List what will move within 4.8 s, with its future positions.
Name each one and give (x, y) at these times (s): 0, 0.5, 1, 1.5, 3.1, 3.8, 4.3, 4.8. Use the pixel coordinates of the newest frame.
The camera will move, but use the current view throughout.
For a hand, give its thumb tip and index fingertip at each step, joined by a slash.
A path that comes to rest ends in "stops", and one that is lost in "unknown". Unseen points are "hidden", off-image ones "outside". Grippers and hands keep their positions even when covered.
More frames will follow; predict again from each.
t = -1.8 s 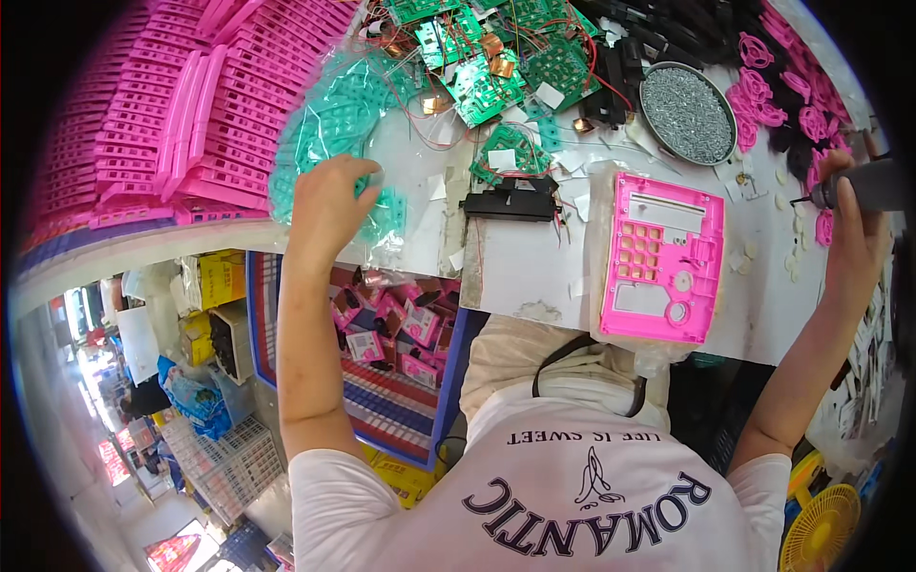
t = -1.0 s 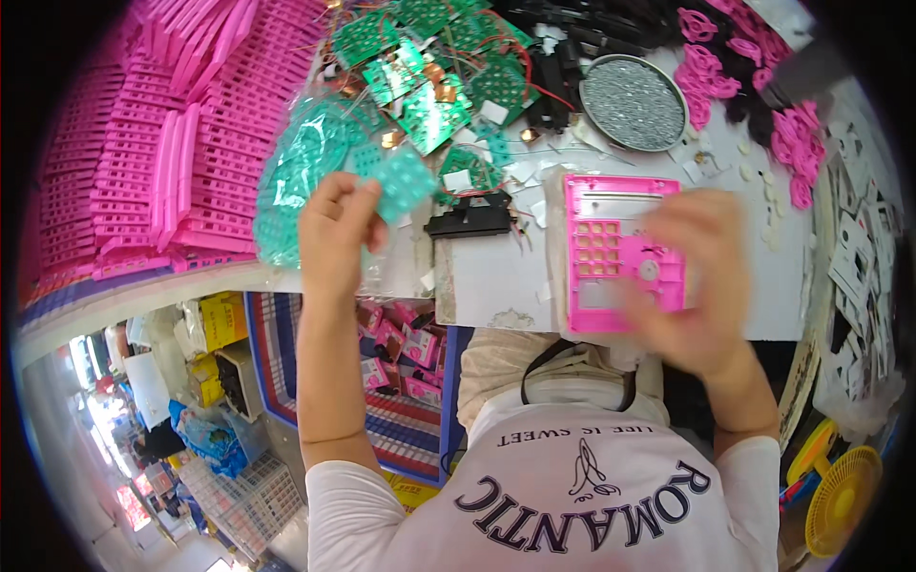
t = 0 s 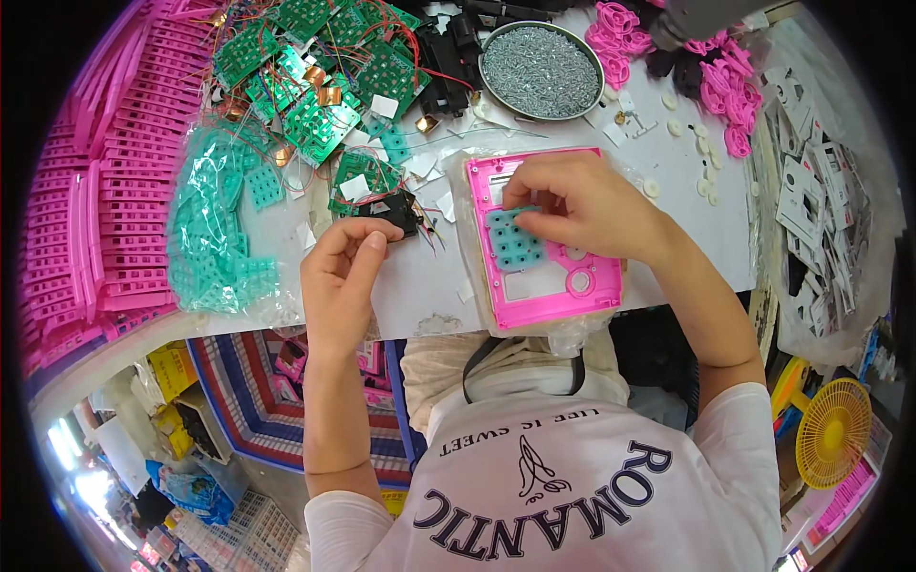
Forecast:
brown and green circuit board with wires: (318, 124) (318, 124) (299, 109) (313, 180) (405, 302) (565, 304) (526, 234) (519, 235)
left hand: (377, 237)/(390, 232) (314, 170)/(306, 181) (262, 144)/(274, 157) (340, 231)/(352, 264) (378, 313)/(395, 257) (543, 375)/(556, 340) (531, 349)/(547, 307) (508, 375)/(505, 329)
right hand: (526, 220)/(516, 205) (529, 334)/(510, 236) (470, 222)/(455, 185) (343, 175)/(332, 179) (528, 318)/(504, 301) (571, 295)/(547, 263) (526, 218)/(519, 193) (513, 219)/(513, 190)

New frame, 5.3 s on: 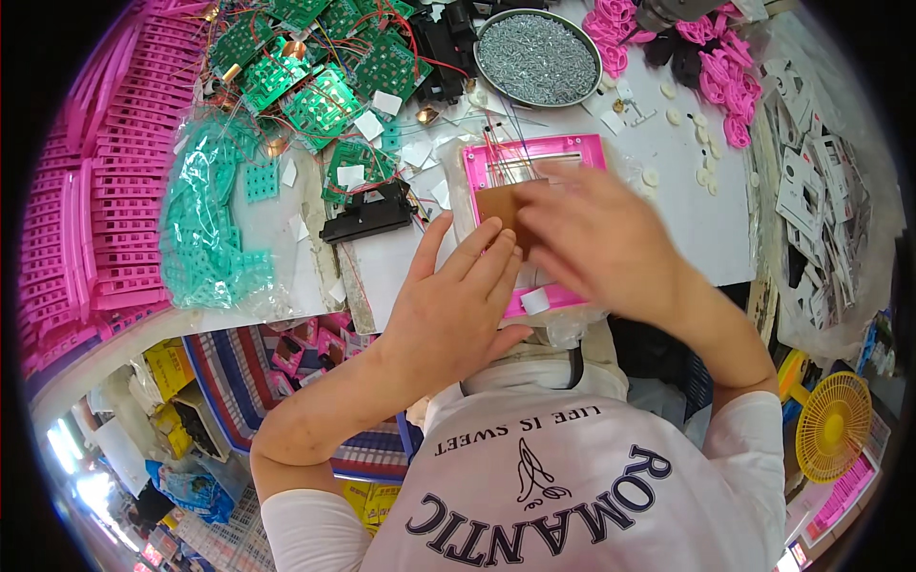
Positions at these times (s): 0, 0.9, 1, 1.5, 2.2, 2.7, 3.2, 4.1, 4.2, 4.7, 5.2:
gray electric screwdriver: (673, 10) (697, 20) (701, 21) (713, 27) (820, 292) (736, 180) (710, 176) (732, 236) (728, 252) (705, 295) (759, 241)
left hand: (517, 327)/(510, 254) (511, 62)/(505, 57) (518, 51)/(504, 47) (554, 95)/(524, 89) (551, 277)/(546, 264) (523, 265)/(505, 267) (523, 274)/(513, 268) (515, 44)/(507, 41) (518, 49)/(513, 47) (546, 53)/(531, 48) (510, 254)/(501, 248)
right hand: (543, 243)/(537, 193) (537, 280)/(527, 225) (541, 249)/(530, 201) (720, 6)/outside (749, 397)/(730, 273) (583, 192)/(597, 148) (544, 211)/(571, 180) (575, 277)/(573, 214) (567, 287)/(565, 235) (525, 304)/(546, 271) (586, 302)/(570, 211)

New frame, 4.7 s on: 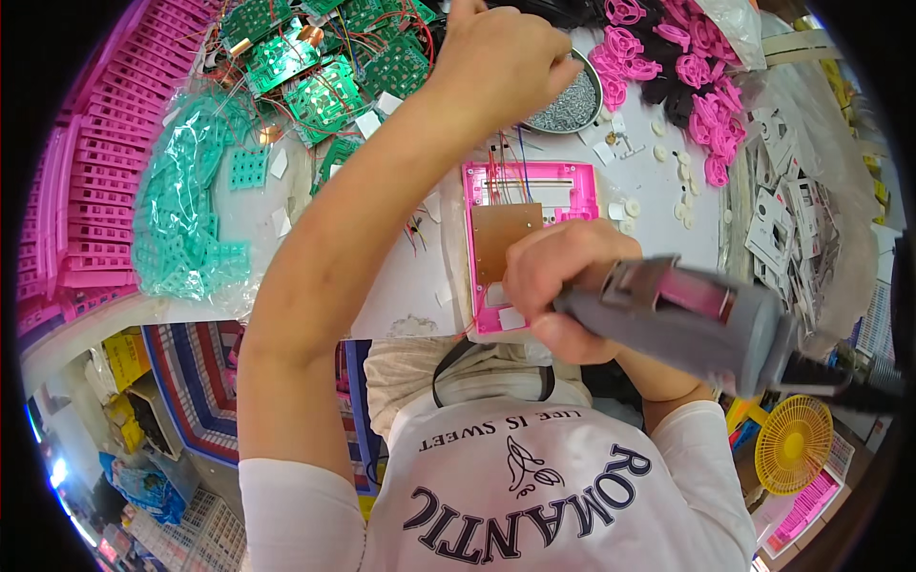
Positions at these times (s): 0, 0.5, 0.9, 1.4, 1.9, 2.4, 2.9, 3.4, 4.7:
gray electric screwdriver: (684, 323) (738, 278) (683, 214) (719, 168) (771, 98) stops
left hand: (558, 82)/(543, 75) (498, 271)/(491, 265) (465, 273)/(447, 237) (508, 326)/(507, 308) (495, 271)/(492, 264) (496, 282)/(496, 266) (502, 291)/(500, 278) (504, 288)/(502, 276) (495, 293)/(493, 288)
right hand: (527, 322)/(550, 293) (604, 325)/(596, 242) (497, 235)/(519, 201) (533, 205)/(533, 117) (524, 294)/(521, 267) (526, 264)/(526, 252) (524, 279)/(522, 267) (527, 281)/(526, 270) (522, 296)/(522, 283)

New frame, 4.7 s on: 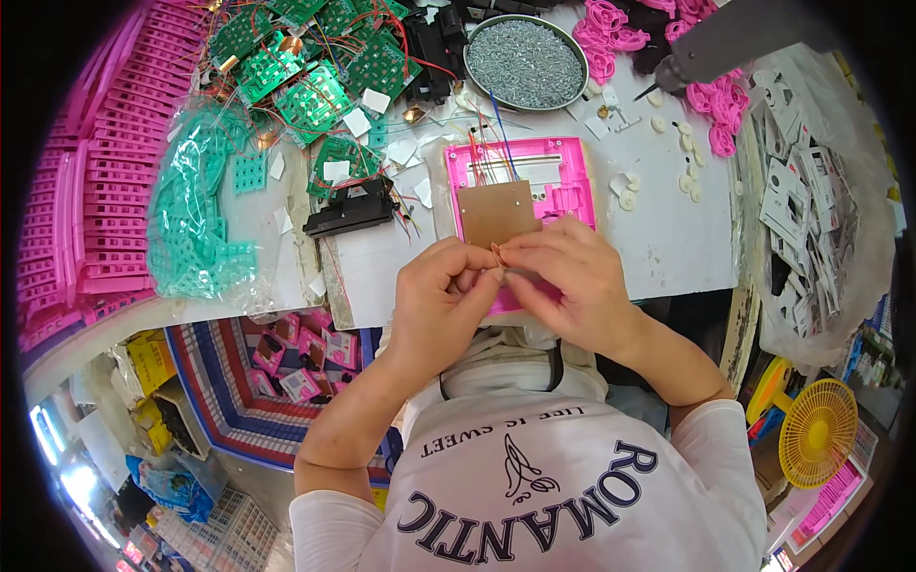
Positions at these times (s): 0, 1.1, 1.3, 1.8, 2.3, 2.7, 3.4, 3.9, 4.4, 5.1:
left hand: (492, 275)/(489, 270) (484, 258)/(489, 251) (489, 271)/(497, 250) (422, 245)/(404, 207) (460, 264)/(458, 269) (481, 251)/(489, 259) (507, 260)/(508, 259) (478, 322)/(492, 290) (470, 316)/(486, 280) (551, 360)/(575, 289)
right hand: (518, 277)/(514, 262) (516, 296)/(506, 278) (517, 296)/(507, 281) (524, 303)/(505, 284) (526, 316)/(494, 275) (533, 319)/(513, 280) (557, 268)/(564, 247) (571, 310)/(582, 300) (574, 300)/(579, 285) (584, 301)/(587, 278)

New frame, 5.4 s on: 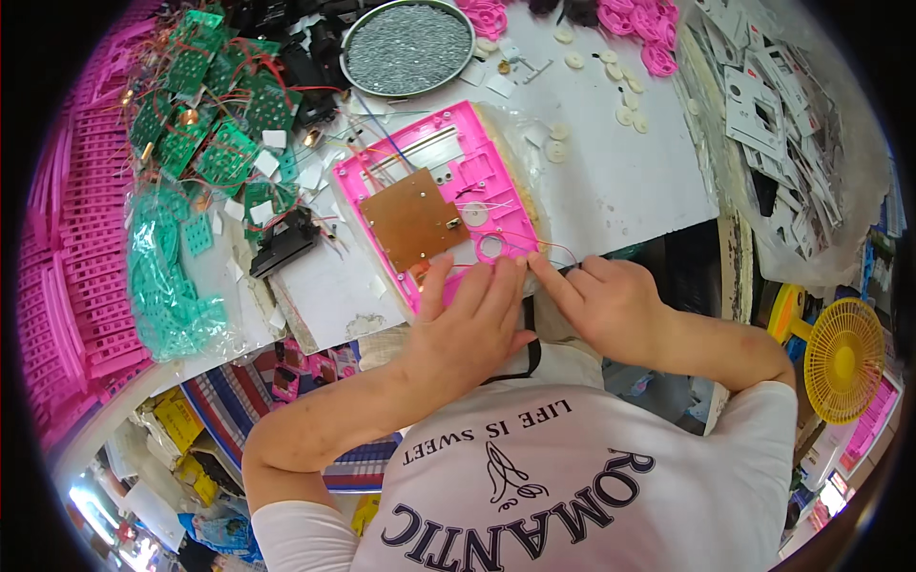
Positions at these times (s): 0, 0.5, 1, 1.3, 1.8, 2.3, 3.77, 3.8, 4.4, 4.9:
left hand: (518, 334)/(518, 265) (501, 313)/(504, 263) (380, 145)/(366, 141) (394, 155)/(376, 145) (398, 150)/(385, 148) (420, 171)/(422, 162) (443, 188)/(439, 177) (442, 187)/(438, 176) (435, 178)/(428, 168) (433, 176)/(431, 163)
right hand: (566, 300)/(541, 264) (407, 153)/(426, 139) (452, 212)/(425, 211) (409, 144)/(395, 130) (466, 188)/(465, 179) (474, 223)/(474, 209) (472, 214)/(474, 202) (473, 215)/(475, 202) (487, 204)/(490, 185) (498, 214)/(486, 193)

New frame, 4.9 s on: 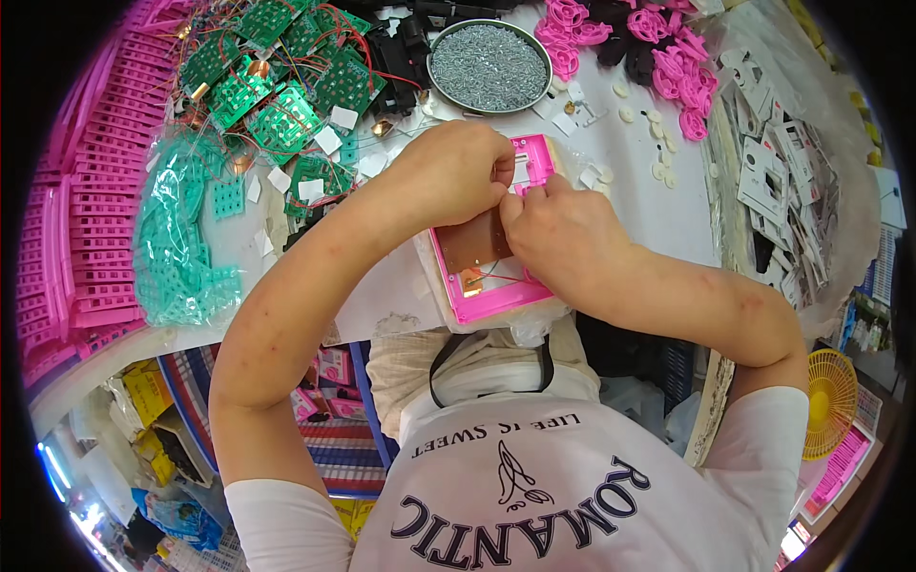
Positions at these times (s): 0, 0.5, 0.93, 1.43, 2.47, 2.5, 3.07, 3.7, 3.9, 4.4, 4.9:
left hand: (493, 192)/(493, 181) (503, 191)/(502, 177) (501, 189)/(499, 176) (500, 193)/(496, 181) (494, 186)/(488, 180) (495, 185)/(489, 179) (494, 159)/(488, 152) (464, 161)/(451, 155) (464, 178)/(454, 171) (465, 192)/(464, 184) (462, 202)/(469, 194)
right hand: (544, 239)/(537, 219) (546, 218)/(538, 197) (529, 207)/(535, 199) (531, 210)/(524, 192) (535, 238)/(514, 192) (535, 240)/(514, 191) (530, 231)/(511, 190) (532, 205)/(523, 171) (501, 174)/(503, 163) (520, 213)/(498, 176) (581, 94)/(573, 64)

